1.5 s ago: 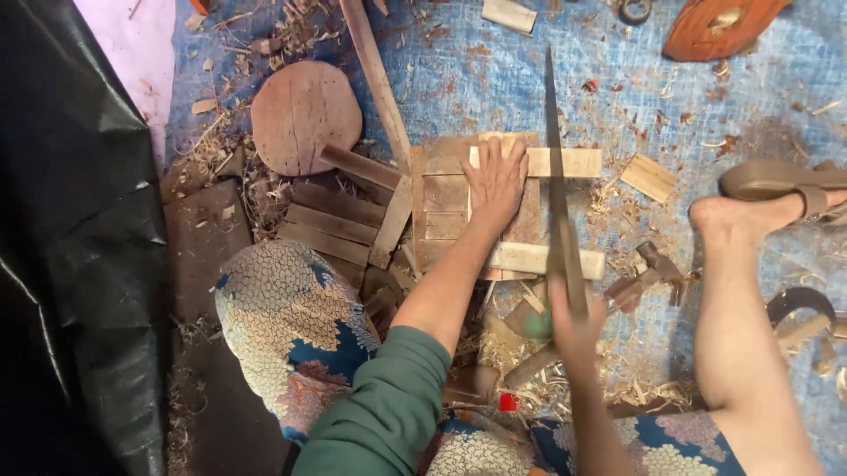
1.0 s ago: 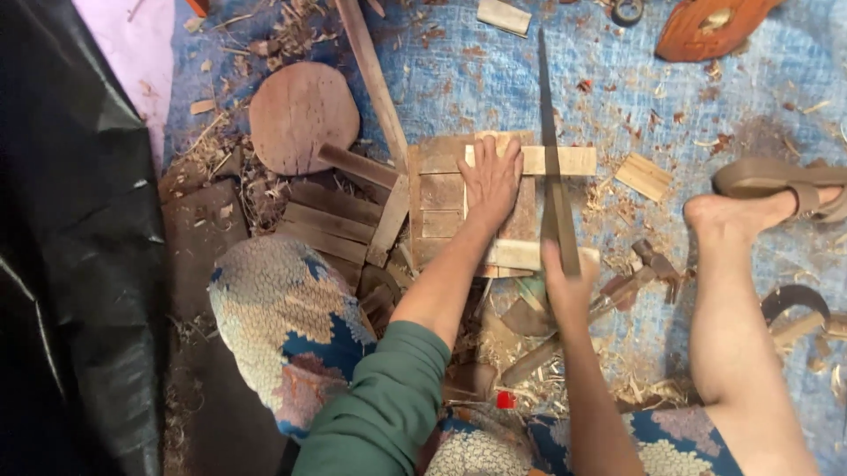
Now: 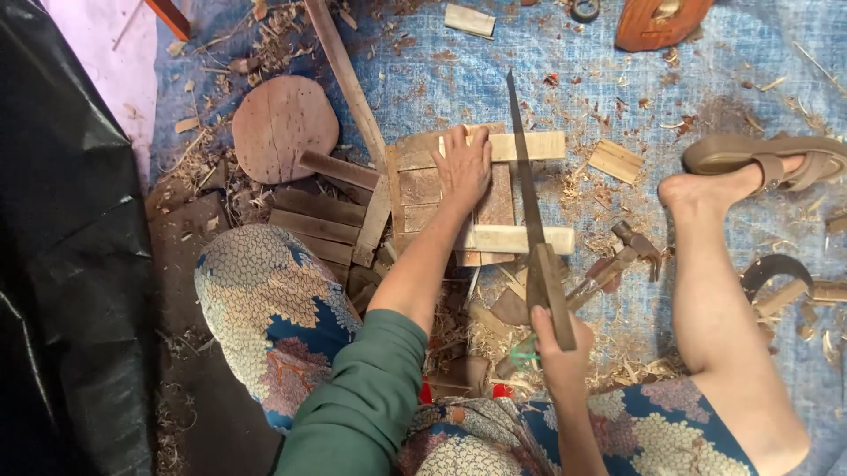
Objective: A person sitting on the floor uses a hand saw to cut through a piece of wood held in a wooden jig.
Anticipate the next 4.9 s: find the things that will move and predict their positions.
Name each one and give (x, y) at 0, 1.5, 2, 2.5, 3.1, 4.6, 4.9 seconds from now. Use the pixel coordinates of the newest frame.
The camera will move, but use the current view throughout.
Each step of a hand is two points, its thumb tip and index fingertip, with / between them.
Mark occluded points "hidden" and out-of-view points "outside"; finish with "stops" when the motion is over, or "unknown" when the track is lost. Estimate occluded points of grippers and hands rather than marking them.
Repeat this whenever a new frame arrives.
pale U-shaped wooden frame: (499, 192) (507, 180) (507, 177) (507, 179) (507, 177) (509, 184) (519, 199)
left hand: (488, 139)/(485, 134) (458, 205)/(456, 203) (457, 203)/(455, 198) (458, 205)/(455, 197) (459, 202)/(457, 196) (458, 208)/(444, 188) (496, 166)/(489, 138)
right hand: (535, 313)/(532, 324) (536, 305)/(538, 325) (537, 304)/(539, 324) (537, 304)/(539, 322) (536, 303)/(540, 320) (534, 309)/(539, 313) (537, 317)/(537, 302)

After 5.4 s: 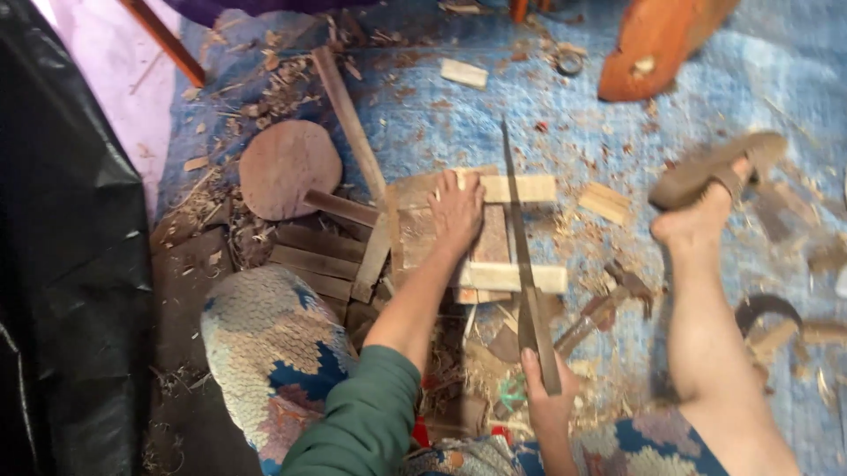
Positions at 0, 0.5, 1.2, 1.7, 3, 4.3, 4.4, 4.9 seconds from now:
hand saw with wooden handle: (524, 264) (518, 219) (521, 252) (514, 204) (508, 204) (523, 272) stops
left hand: (483, 183)/(476, 184) (486, 193)/(479, 184) (481, 192)/(476, 184) (483, 193)/(477, 187) (477, 192)/(470, 189) (468, 228)/(451, 201) (465, 232)/(447, 206) (466, 238)/(467, 211)
right hand: (528, 357)/(524, 365) (518, 288)/(521, 312) (525, 336)/(523, 339) (517, 263)/(517, 284) (507, 279)/(508, 290) (518, 357)/(520, 380) stops

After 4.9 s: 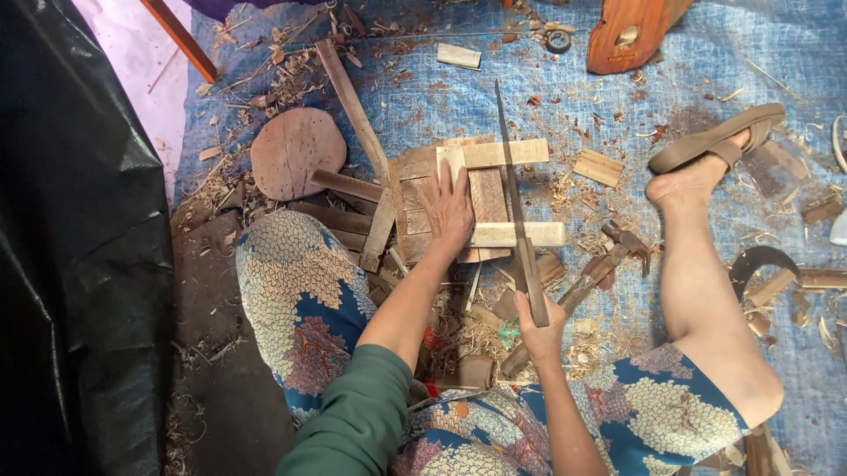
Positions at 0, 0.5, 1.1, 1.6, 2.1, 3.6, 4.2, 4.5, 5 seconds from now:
hand saw with wooden handle: (517, 216) (517, 217) (507, 156) (508, 168) (513, 195) (504, 162) (514, 212) (514, 202) (508, 181)
left hand: (465, 194)/(464, 169) (483, 163)/(473, 138) (484, 162)/(477, 146) (483, 159)/(477, 146) (480, 164)/(474, 147) (482, 166)/(477, 152) (480, 163)/(472, 145) (481, 162)/(473, 143) (483, 164)/(476, 149)
right hand: (516, 295)/(518, 313) (516, 295)/(516, 306) (509, 212)/(515, 236) (517, 230)/(523, 255) (525, 266)/(524, 281) (507, 227)/(509, 247) (522, 290)/(520, 301) (526, 276)/(524, 294) (509, 239)/(516, 267)

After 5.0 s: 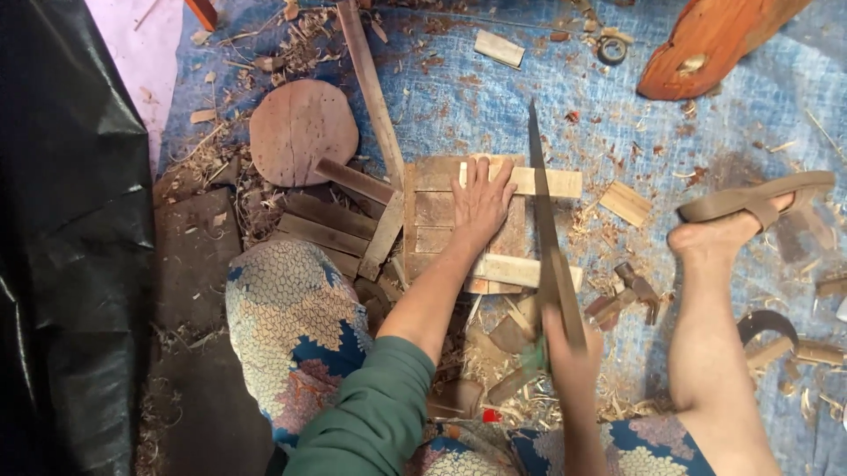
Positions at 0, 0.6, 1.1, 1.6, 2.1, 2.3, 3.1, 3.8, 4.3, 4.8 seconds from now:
hand saw with wooden handle: (548, 235) (549, 215) (556, 253) (551, 255) (547, 219) stops
right hand: (536, 304)/(540, 338) (547, 294)/(543, 301) (556, 345)/(555, 353) (556, 346)/(556, 348) (539, 286)/(537, 310) (540, 287)/(538, 313) (540, 286)/(537, 310) (540, 288)/(538, 307) (540, 286)/(538, 307) (549, 294)/(550, 286)

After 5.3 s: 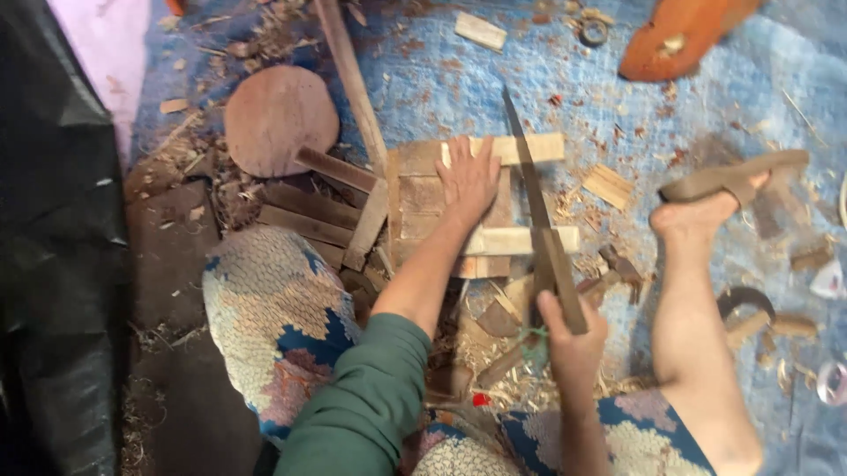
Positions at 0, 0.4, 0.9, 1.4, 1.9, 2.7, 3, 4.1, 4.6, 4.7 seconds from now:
hand saw with wooden handle: (539, 218) (527, 238) (529, 238) (566, 214) (531, 207) (536, 227) (541, 233) (613, 183) (540, 255) (536, 253)
left hand: (496, 159)/(487, 136) (494, 163)/(488, 141) (496, 172)/(491, 147) (499, 173)/(491, 155) (498, 169)/(492, 145) (495, 155)/(491, 130) (487, 176)/(448, 138) (482, 214)/(459, 171) (482, 219)/(458, 174) (486, 221)/(461, 179)
right hand: (541, 299)/(536, 303) (522, 322)/(520, 326) (527, 320)/(521, 332) (587, 243)/(596, 242) (536, 273)/(532, 278) (538, 311)/(533, 311) (537, 317)/(534, 323) (679, 118)/(673, 94) (540, 331)/(538, 320) (528, 322)/(522, 332)

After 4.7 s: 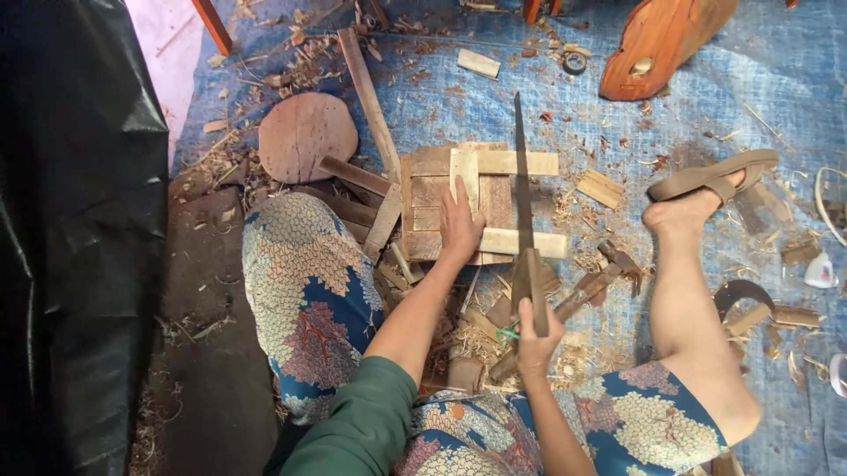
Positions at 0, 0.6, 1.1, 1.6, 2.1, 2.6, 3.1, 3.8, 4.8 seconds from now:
hand saw with wooden handle: (525, 230) (522, 227) (520, 223) (518, 222) (519, 222) (519, 205) (517, 193) (520, 214) (515, 179)
left hand: (482, 216)/(458, 177) (484, 165)/(481, 139) (488, 166)/(485, 146) (489, 166)/(484, 148) (489, 166)/(482, 149) (491, 170)/(483, 152) (493, 174)/(483, 163) (491, 170)/(481, 152) (490, 167)/(484, 156)
right hand: (522, 293)/(518, 305) (518, 299)/(515, 311) (518, 298)/(514, 308) (512, 298)/(511, 305) (518, 295)/(516, 304) (521, 265)/(518, 272) (514, 253)/(521, 276) (528, 285)/(524, 299) (517, 231)/(518, 255)

